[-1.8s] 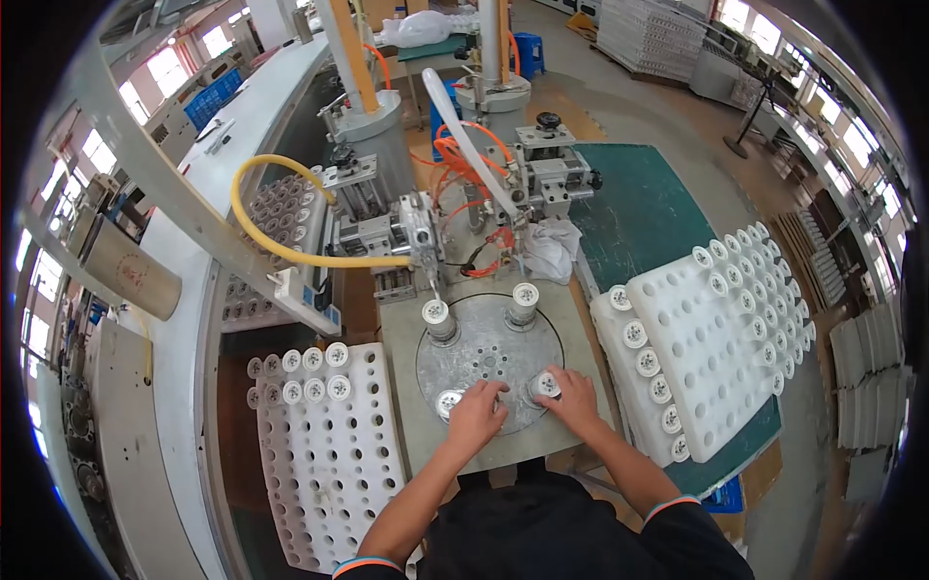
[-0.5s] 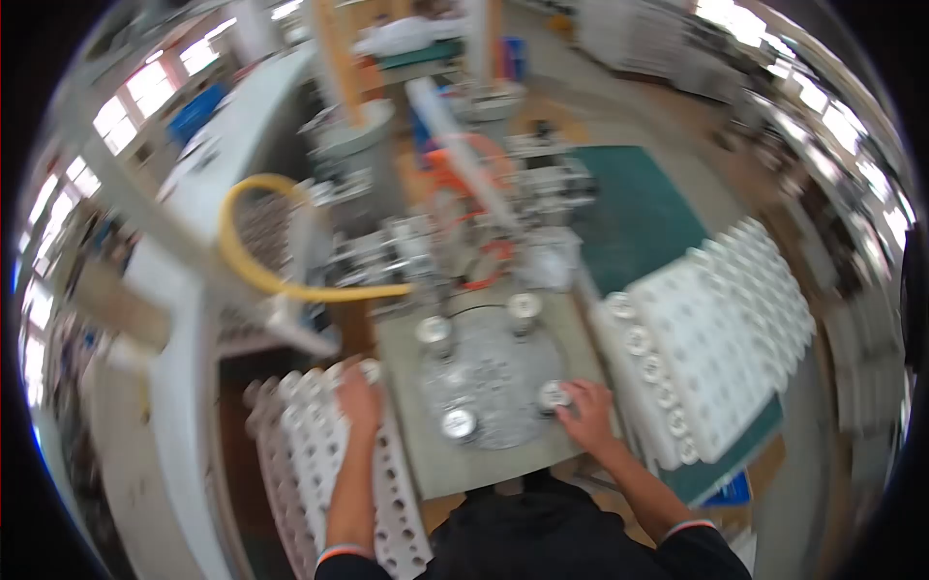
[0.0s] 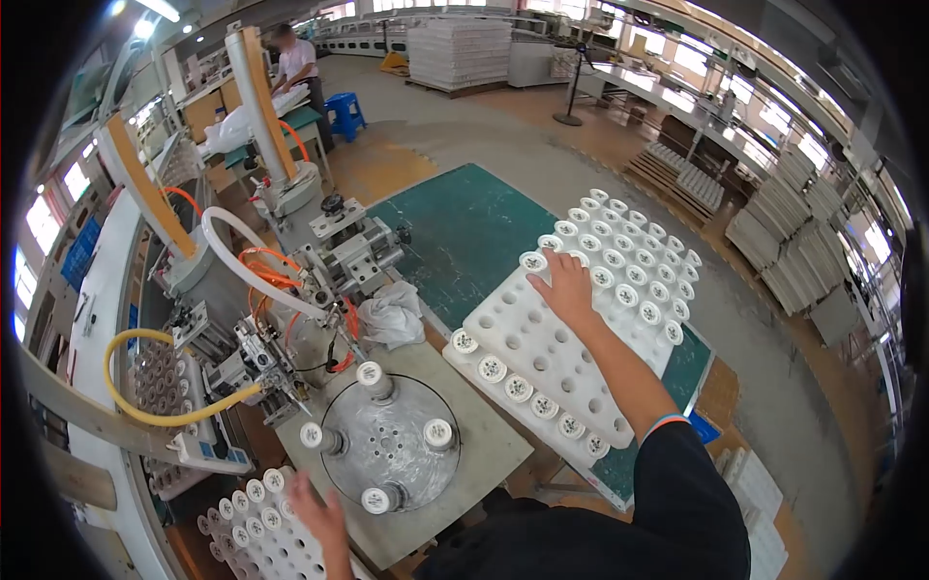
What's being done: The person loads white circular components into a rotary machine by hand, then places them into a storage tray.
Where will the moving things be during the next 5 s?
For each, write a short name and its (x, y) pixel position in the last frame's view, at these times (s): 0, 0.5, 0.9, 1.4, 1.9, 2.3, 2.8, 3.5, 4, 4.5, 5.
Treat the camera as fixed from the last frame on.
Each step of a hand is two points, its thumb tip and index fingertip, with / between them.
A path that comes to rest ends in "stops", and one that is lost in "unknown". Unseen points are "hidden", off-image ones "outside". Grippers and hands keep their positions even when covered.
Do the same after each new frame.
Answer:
white bulb housing: (311, 434) (311, 434) (311, 434) (444, 435) (256, 566) hidden hidden hidden hidden hidden hidden
white bulb housing: (369, 373) (438, 446) hidden hidden hidden hidden hidden hidden hidden hidden hidden
white bulb housing: (374, 500) (374, 500) (374, 500) (374, 500) (374, 500) (374, 500) (374, 500) (422, 461) hidden hidden hidden
white bulb housing: (437, 432) (437, 432) (437, 432) (437, 432) (437, 432) (437, 432) (437, 432) (437, 432) (432, 425) (304, 563) hidden
white bulb housing: (533, 262) (531, 254) (439, 443) (372, 494) stops
white bulb housing: hidden hidden hidden (435, 453) (365, 500) (349, 505) stops
white bulb housing: hidden hidden hidden hidden hidden hidden hidden hidden (458, 407) (356, 499) (375, 386)
white bulb housing: hidden hidden hidden hidden hidden hidden hidden hidden (484, 444) (458, 461) (436, 474)
left hand: (337, 495)/(307, 471) (443, 459)/(436, 437) (393, 479)/(385, 463) (443, 452)/(433, 426) (262, 570)/(233, 565) (249, 579)/(222, 574) (256, 548)/(242, 543) (420, 468)/(413, 459) (429, 452)/(413, 425) (319, 572)/(285, 557) (270, 576)/(234, 563)
right hand: (533, 278)/(545, 251) (524, 266)/(537, 242) (439, 461)/(431, 428) (458, 414)/(458, 388) (419, 464)/(397, 437) (455, 461)/(443, 440) (644, 338)/(654, 321) (635, 318)/(649, 289) (457, 418)/(456, 388) (374, 508)/(344, 487) (419, 482)/(411, 450)

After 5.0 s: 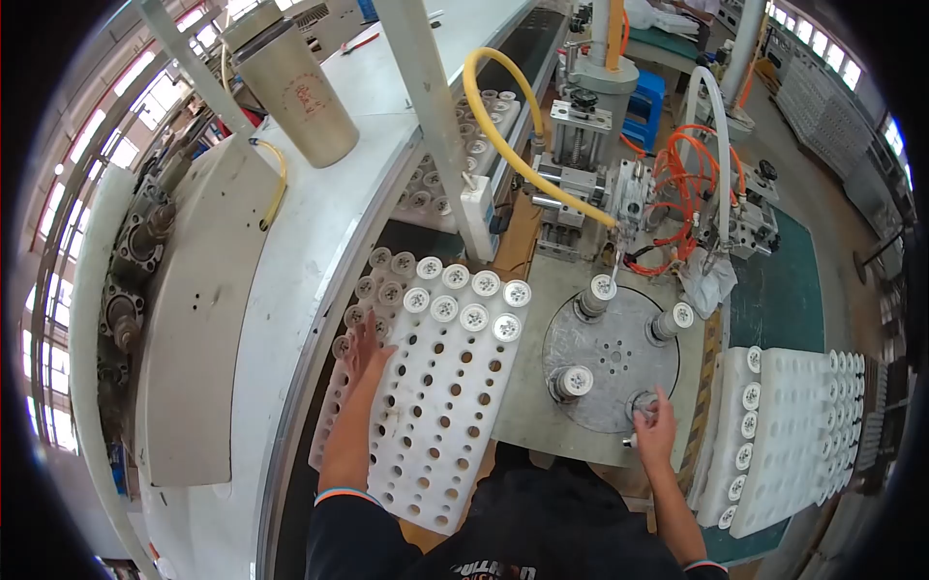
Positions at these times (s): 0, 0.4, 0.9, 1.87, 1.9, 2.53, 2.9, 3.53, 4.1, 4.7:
white bulb housing: (682, 315) (682, 315) (682, 315) hidden hidden hidden hidden (457, 373) (391, 367) (391, 367)
white bulb housing: (602, 287) (602, 287) (602, 287) (671, 406) (666, 405) (406, 365) (405, 336) stops
white bulb housing: (578, 380) (578, 380) (578, 380) (578, 380) (578, 380) (578, 380) (578, 380) (578, 380) (660, 404) hidden
white bulb housing: (643, 423) (591, 392) (588, 387) (619, 292) (619, 292) (619, 292) (619, 292) (619, 292) (619, 292) (675, 406)
white bulb housing: hidden hidden hidden (836, 410) (837, 404) (574, 382) (592, 288) stops
white bulb housing: hidden hidden hidden hidden hidden hidden (628, 425) (537, 373) (678, 316) (678, 316)
left hand: (391, 351)/(371, 311) (397, 379)/(376, 348) (548, 382)/(555, 366) (662, 419)/(678, 388) (658, 420)/(676, 390) (421, 379)/(397, 345) (417, 360)/(394, 322) (487, 379)/(482, 355) (667, 425)/(676, 406) (660, 425)/(678, 391)
right hand: (634, 418)/(656, 390) (591, 385)/(588, 361) (581, 399)/(588, 373) (835, 410)/(849, 401) (838, 405)/(852, 395) (568, 402)/(583, 366) (621, 423)/(638, 394) (546, 400)/(541, 369) (830, 376)/(845, 367) (833, 351)/(846, 336)

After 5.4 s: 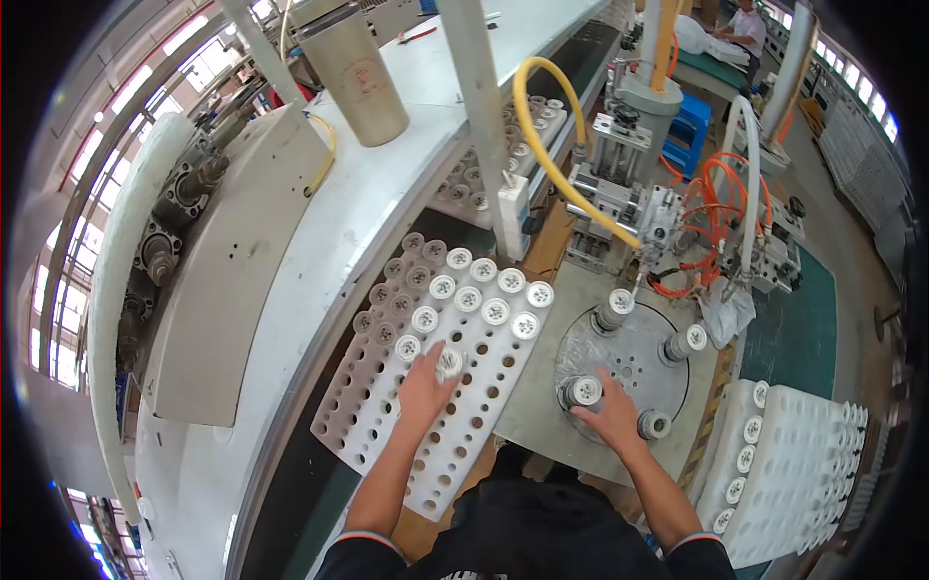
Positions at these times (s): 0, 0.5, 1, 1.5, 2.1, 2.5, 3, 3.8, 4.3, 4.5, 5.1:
white bulb housing: (449, 361) (453, 331) stops
white bulb housing: (695, 336) (695, 336) (695, 336) (650, 426) hidden hidden hidden (462, 377) stops
white bulb housing: (620, 302) (620, 302) (620, 302) (620, 302) (667, 426) (473, 373) (481, 345) stops
white bulb housing: (586, 389) (618, 299) (618, 299) (618, 299) (618, 299) (618, 299) (618, 299) (661, 424) hidden hidden hidden
white bulb housing: hidden (596, 399) (601, 396) (659, 311) (659, 311) (659, 311) (659, 311) (659, 311) (659, 311) (659, 311) (687, 432)
white bulb housing: hidden hidden hidden hidden hidden hidden (682, 440) (651, 314) stops
white bulb housing: hidden hidden hidden hidden hidden hidden hidden (636, 484) (600, 432) (582, 407) (578, 373)
left hand: (458, 380)/(439, 343) (458, 372)/(439, 328) (565, 402)/(566, 376) (653, 445)/(667, 429) (657, 444)/(682, 414) (490, 394)/(475, 356) (485, 377)/(479, 329) (674, 433)/(695, 405) (612, 405)/(616, 388) (594, 373)/(599, 350) (663, 440)/(684, 418)
right hand: (578, 410)/(598, 373) (593, 396)/(600, 368) (588, 410)/(598, 380) (800, 526)/(818, 523) (810, 521)/(825, 517) (824, 494)/(837, 496) (676, 450)/(699, 419) (636, 466)/(642, 456) (600, 437)/(603, 420) (570, 436)/(577, 405) (825, 475)/(841, 474)

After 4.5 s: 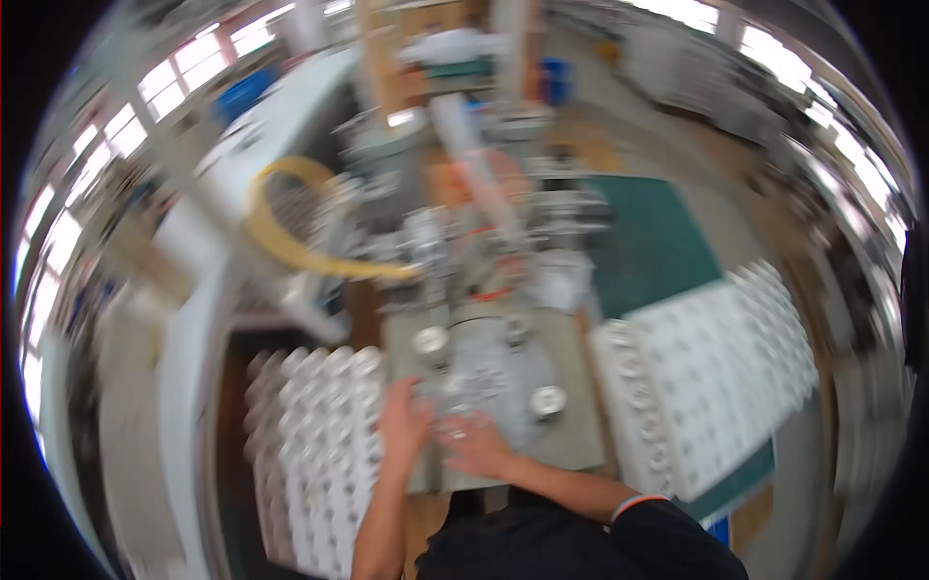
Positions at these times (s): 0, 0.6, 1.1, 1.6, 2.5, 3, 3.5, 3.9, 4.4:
white bulb housing: (547, 400) (599, 400) hidden hidden hidden hidden hidden hidden hidden
white bulb housing: (430, 342) (430, 342) (430, 342) (430, 342) (430, 342) (555, 402) hidden hidden hidden
white bulb housing: (456, 432) (435, 406) (435, 406) (435, 406) (435, 406) (435, 406) (519, 324) (408, 435) hidden
white bulb housing: hidden hidden (758, 309) (437, 424) (490, 318) stops
white bulb housing: hidden hidden hidden hidden hidden (739, 284) (737, 285) (744, 281) (740, 248)
white perforated tray: (714, 370) (714, 370) (714, 370) (714, 370) (714, 370) (714, 370) (714, 370) (714, 370) (734, 374)
left hand: (422, 404)/(416, 383) (546, 423)/(555, 394) (378, 446)/(349, 425) (386, 453)/(359, 417) (502, 434)/(497, 426) (560, 416)/(559, 396) (542, 333)/(527, 306) (424, 449)/(391, 426) (263, 479)/(244, 470)
right hand: (448, 463)/(437, 435) (759, 347)/(776, 333) (760, 316)/(772, 303) (449, 438)/(447, 403) (584, 398)/(590, 363) (738, 293)/(749, 278) (737, 294)/(746, 279) (736, 286)/(742, 276) (722, 279)/(730, 261)

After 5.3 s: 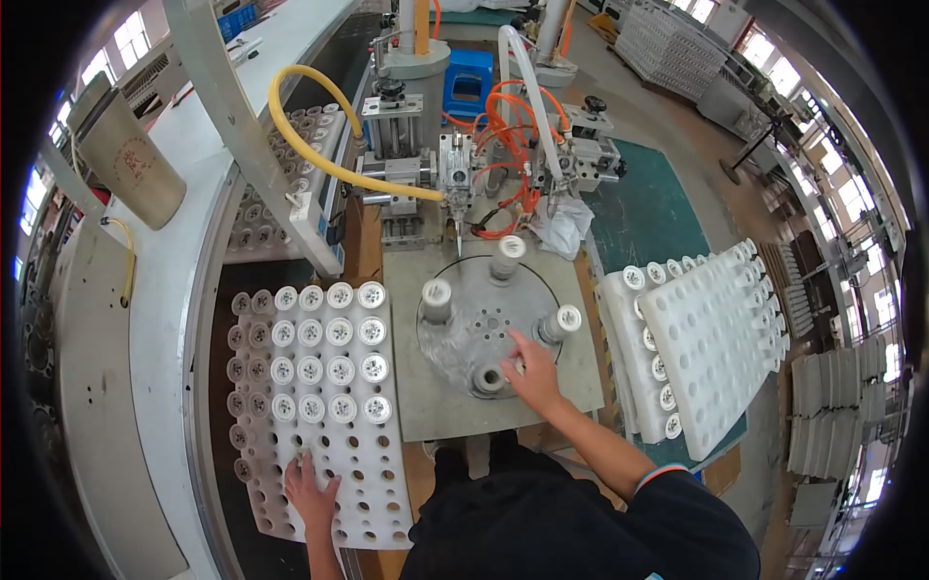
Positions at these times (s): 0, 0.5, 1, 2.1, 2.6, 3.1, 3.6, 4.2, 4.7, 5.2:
white bulb housing: (568, 318) (568, 318) (568, 318) (568, 318) (568, 318) (498, 363) (311, 463) hidden hidden hidden
white bulb housing: (511, 248) (511, 248) (511, 248) (511, 248) (511, 248) (511, 248) (511, 248) (511, 248) (458, 357) hidden
white bulb housing: hidden (468, 361) (654, 348) (468, 358) hidden hidden hidden hidden hidden hidden
white bulb housing: hidden hidden hidden hidden hidden hidden hidden (658, 345) (481, 347) (526, 256)
left hand: (334, 485)/(305, 458) outside unknown
right hand: (499, 367)/(506, 334) (450, 363)/(449, 331) (853, 487)/(833, 485) (624, 498)/(610, 472) unknown

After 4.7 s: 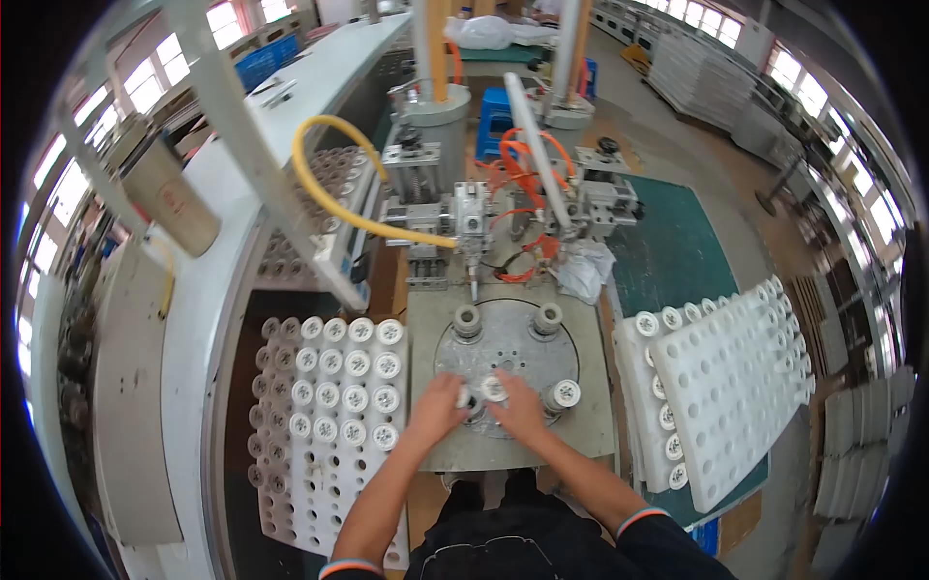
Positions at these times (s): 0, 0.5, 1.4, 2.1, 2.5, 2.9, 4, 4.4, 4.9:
white bulb housing: (495, 387) (543, 300) (543, 300) (543, 300) (543, 300) (543, 300) hidden hidden hidden
white bulb housing: hidden hidden hidden hidden hidden hidden (579, 385) (565, 393) (482, 409)
left hand: (462, 411)/(462, 384) (520, 422)/(523, 392) (312, 473)/(287, 448) (310, 481)/(281, 450) (327, 491)/(295, 465) (547, 439)/(552, 423) (531, 424)/(529, 410) (520, 422)/(521, 404) (574, 397)/(582, 366)
right hand: (487, 407)/(495, 373) (527, 453)/(525, 429) (453, 421)/(442, 388) (508, 462)/(504, 449) (531, 456)/(526, 445) (741, 393)/(743, 382) (577, 401)/(581, 370) (570, 412)/(582, 377) (606, 371)/(610, 349)

